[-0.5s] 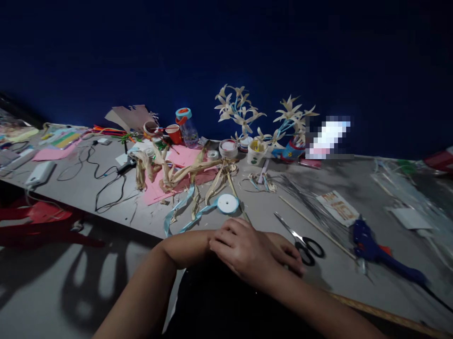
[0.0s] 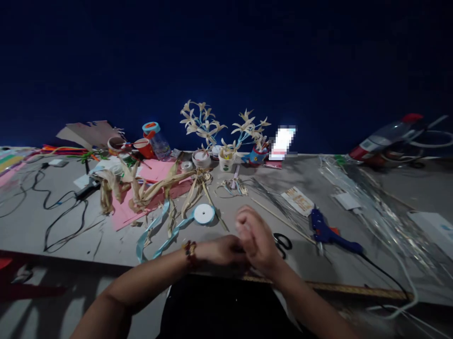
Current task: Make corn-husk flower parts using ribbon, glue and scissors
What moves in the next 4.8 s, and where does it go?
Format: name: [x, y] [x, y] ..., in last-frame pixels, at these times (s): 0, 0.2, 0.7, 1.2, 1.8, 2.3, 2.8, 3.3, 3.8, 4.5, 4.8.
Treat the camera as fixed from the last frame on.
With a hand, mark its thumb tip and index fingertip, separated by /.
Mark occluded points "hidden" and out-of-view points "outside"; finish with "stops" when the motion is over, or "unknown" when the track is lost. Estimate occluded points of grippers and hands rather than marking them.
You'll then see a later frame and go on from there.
left hand: [248, 260]/[250, 257] [225, 237]/[230, 234] [228, 241]/[233, 239] [218, 238]/[222, 241] [124, 233]/[124, 247] [133, 222]/[138, 214] [204, 219]/[205, 201] [200, 218]/[209, 204] [211, 217]/[215, 209] [243, 256]/[258, 257] [219, 236]/[231, 229]
right hand: [239, 224]/[238, 233] [244, 224]/[245, 235] [237, 237]/[236, 247] [224, 235]/[230, 253] [232, 230]/[240, 243] [240, 230]/[242, 238] [253, 234]/[251, 240] [250, 235]/[249, 240] [248, 234]/[247, 240] [245, 236]/[234, 224] [291, 185]/[287, 183]

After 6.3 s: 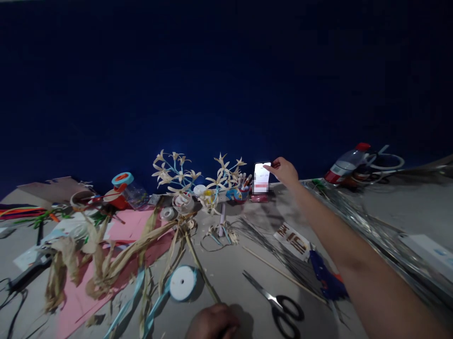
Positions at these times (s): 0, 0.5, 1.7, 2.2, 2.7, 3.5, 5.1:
left hand: [237, 329]/[237, 329] [237, 329]/[238, 331] [234, 327]/[234, 334] [233, 326]/[235, 334] [235, 327]/[238, 333] [231, 333]/[241, 338] [232, 321]/[235, 329]
right hand: [264, 165]/[273, 166] [267, 170]/[271, 168] [262, 193]/[266, 186] [257, 190]/[266, 185] unknown

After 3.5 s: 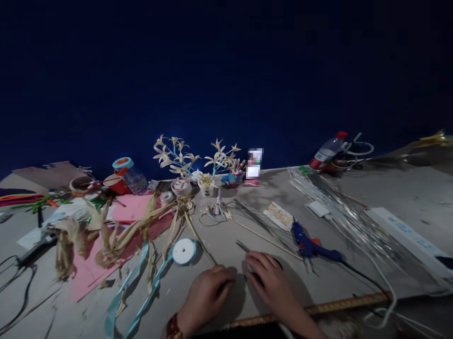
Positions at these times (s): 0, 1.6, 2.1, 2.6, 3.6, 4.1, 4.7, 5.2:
left hand: [227, 285]/[235, 287] [228, 277]/[230, 284] [228, 276]/[230, 282] [228, 276]/[229, 283] [228, 275]/[229, 282] [228, 275]/[229, 282] [230, 275]/[231, 283] [232, 291]/[237, 298]
right hand: [253, 272]/[243, 264] [257, 176]/[258, 173] stops

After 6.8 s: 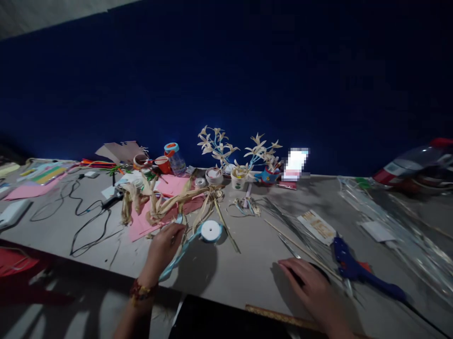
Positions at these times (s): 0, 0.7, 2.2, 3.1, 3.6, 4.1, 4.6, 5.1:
pale corn husk strip: [200, 211] [200, 211] [238, 248] [242, 233] [258, 246] [255, 254] [259, 250] [256, 247]
left hand: [182, 231]/[185, 230] [196, 218]/[197, 218] [245, 258]/[240, 260] [249, 260]/[250, 263] [256, 267]/[252, 272] [256, 267]/[250, 269] [254, 265]/[252, 264] [250, 255]/[246, 258]
right hand: [286, 270]/[280, 265] [275, 267]/[270, 265] [248, 261]/[248, 270] [260, 270]/[253, 263] [260, 274]/[257, 262] [257, 270]/[261, 279] [260, 266]/[262, 275] [256, 261]/[257, 264]

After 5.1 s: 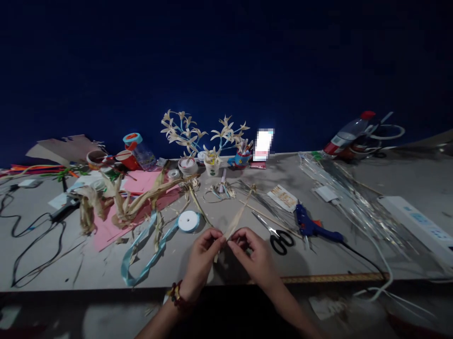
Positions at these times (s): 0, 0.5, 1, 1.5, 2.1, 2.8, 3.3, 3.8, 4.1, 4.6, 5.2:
pale corn husk strip: [232, 228] [233, 231] [230, 228] [230, 228] [228, 228] [362, 242] [267, 233] [261, 230] [264, 231] [264, 238] [265, 238]
left hand: [225, 237]/[222, 240] [226, 240]/[223, 244] [223, 242]/[224, 245] [223, 242]/[224, 245] [222, 241]/[223, 248] [152, 210]/[151, 217] [218, 231]/[220, 228] [239, 248]/[238, 255] [236, 245]/[235, 252] [231, 247]/[235, 247] [225, 248]/[232, 247]
right hand: [231, 241]/[232, 244] [230, 244]/[233, 249] [231, 243]/[233, 249] [232, 242]/[234, 249] [233, 243]/[233, 247] [347, 226]/[358, 244] [263, 236]/[264, 241] [248, 240]/[247, 244] [251, 236]/[248, 242] [250, 244]/[246, 240] [249, 241]/[247, 244]

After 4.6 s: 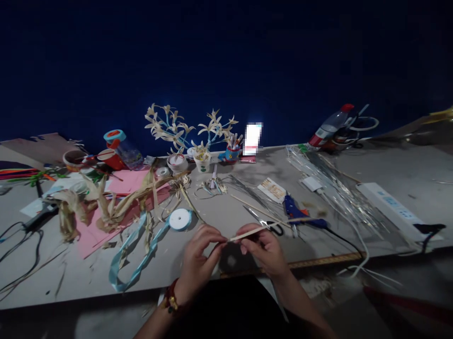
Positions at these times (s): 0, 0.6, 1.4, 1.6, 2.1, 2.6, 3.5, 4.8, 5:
pale corn husk strip: [255, 231] [256, 231] [243, 218] [243, 215] [255, 219] [253, 231] [221, 230] [217, 232] [207, 229]
thin wooden skewer: [260, 210] [260, 210] [260, 210] [258, 210] [241, 245] [235, 247] [230, 244] [226, 250] [233, 252]
left hand: [223, 242]/[227, 242] [217, 243]/[224, 242] [222, 233]/[221, 241] [221, 234]/[221, 241] [224, 236]/[227, 239] [222, 239]/[224, 244] [221, 240]/[221, 249] [220, 246]/[221, 254] [218, 243]/[219, 253]
right hand: [242, 238]/[238, 234] [241, 235]/[239, 237] [261, 209]/[261, 214] [264, 208]/[263, 212] [235, 239]/[233, 242] [227, 238]/[229, 251] [230, 239]/[235, 257] [228, 244]/[232, 262] [231, 242]/[233, 262]

